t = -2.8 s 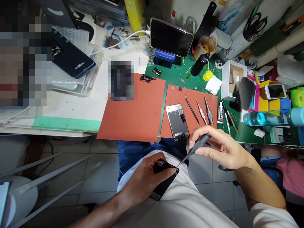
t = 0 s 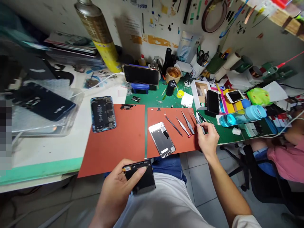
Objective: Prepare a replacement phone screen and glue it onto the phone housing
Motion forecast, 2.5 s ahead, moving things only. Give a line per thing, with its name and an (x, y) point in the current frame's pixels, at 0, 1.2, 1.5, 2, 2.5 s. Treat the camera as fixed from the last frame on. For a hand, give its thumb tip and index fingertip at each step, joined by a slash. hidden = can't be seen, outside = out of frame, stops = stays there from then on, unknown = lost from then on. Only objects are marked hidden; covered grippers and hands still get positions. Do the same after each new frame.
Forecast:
black-backed phone screen assembly: (142, 177) (142, 178) (142, 178) (146, 179) (150, 170)
dark gray precision screwdriver: (200, 124) (194, 121) stops
left hand: (145, 166)/(139, 170) (149, 172)/(148, 177) (150, 171)/(150, 175) (151, 165)/(145, 170) (121, 150)/(129, 151)
right hand: (199, 125)/(200, 126) (159, 171)/(152, 173) (159, 169)/(154, 171) (160, 168)/(157, 165) (159, 165)/(158, 172)

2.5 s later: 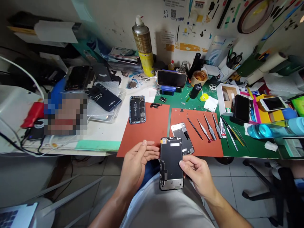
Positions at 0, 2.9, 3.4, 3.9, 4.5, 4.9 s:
black-backed phone screen assembly: (171, 163) (157, 140) (156, 141) (157, 142) stops
left hand: (151, 140)/(155, 143) (152, 137)/(153, 131) (149, 128)/(156, 128) (148, 138)/(149, 134) (149, 135)/(149, 131) (148, 132)/(151, 131)
right hand: (180, 161)/(178, 168) (193, 118)/(190, 121) (190, 114)/(187, 116) (166, 109)/(164, 109) (153, 106)/(152, 105) (153, 108)/(152, 108)

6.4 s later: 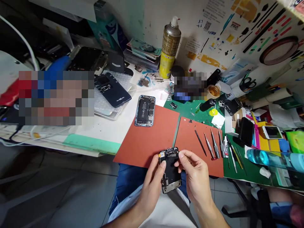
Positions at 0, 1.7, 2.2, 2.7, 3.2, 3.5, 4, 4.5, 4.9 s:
black-backed phone screen assembly: (171, 171) (165, 149) (162, 152) stops
small earpiece flex cable: (172, 154) (165, 111) stops
smartphone in black case: (246, 132) (246, 132) (246, 132) (245, 129) (255, 131) (189, 163) (175, 175) (170, 165) (170, 165)
left hand: (164, 160)/(163, 154) (162, 138)/(155, 126) (139, 151)/(137, 144) (123, 167)/(120, 156) (167, 189)/(171, 187) (174, 168)/(188, 157) (165, 169)/(182, 169) (161, 159)/(182, 161) (161, 160)/(182, 161)
right hand: (180, 153)/(177, 155) (191, 139)/(185, 145) (249, 139)/(243, 138) (242, 119)/(253, 119) (247, 125)/(263, 121) (183, 170)/(201, 152) (175, 225)/(174, 199) outside/(169, 220) (183, 213)/(177, 209)

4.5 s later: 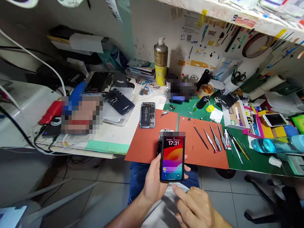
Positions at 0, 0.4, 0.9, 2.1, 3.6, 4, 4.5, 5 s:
left hand: (163, 151)/(182, 153) (163, 153)/(182, 153) (163, 153)/(179, 151) (163, 150)/(177, 147) (163, 150)/(176, 147) (163, 150)/(174, 144) (163, 152)/(177, 148) (163, 150)/(178, 150)
right hand: (177, 214)/(176, 205) (186, 196)/(180, 193) (186, 203)/(178, 197) (182, 210)/(175, 201) (182, 207)/(175, 200) (182, 206)/(175, 199) (182, 199)/(175, 192) (182, 198)/(175, 190)

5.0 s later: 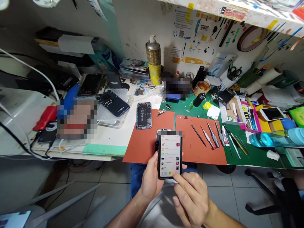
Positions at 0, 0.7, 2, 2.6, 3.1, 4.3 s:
left hand: (159, 151)/(175, 149) (160, 153)/(170, 148) (160, 149)/(171, 142) (160, 150)/(171, 144) (160, 151)/(172, 144) (160, 148)/(173, 145)
right hand: (179, 197)/(172, 189) (173, 179)/(174, 164) (175, 199)/(169, 192) (171, 198)/(166, 187) (176, 193)/(170, 181) (180, 194)/(174, 187)

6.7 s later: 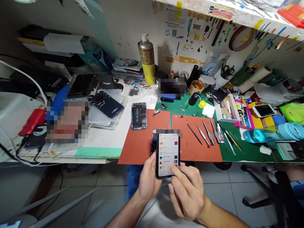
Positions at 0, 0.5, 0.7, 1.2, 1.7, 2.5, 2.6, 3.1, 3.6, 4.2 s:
right hand: (174, 186)/(169, 180) (179, 201)/(172, 195) (176, 202)/(170, 195) (177, 196)/(172, 193) (177, 200)/(170, 194) (177, 204)/(170, 197) (176, 204)/(169, 196) (174, 204)/(169, 197) (178, 193)/(172, 187) (180, 198)/(174, 189)

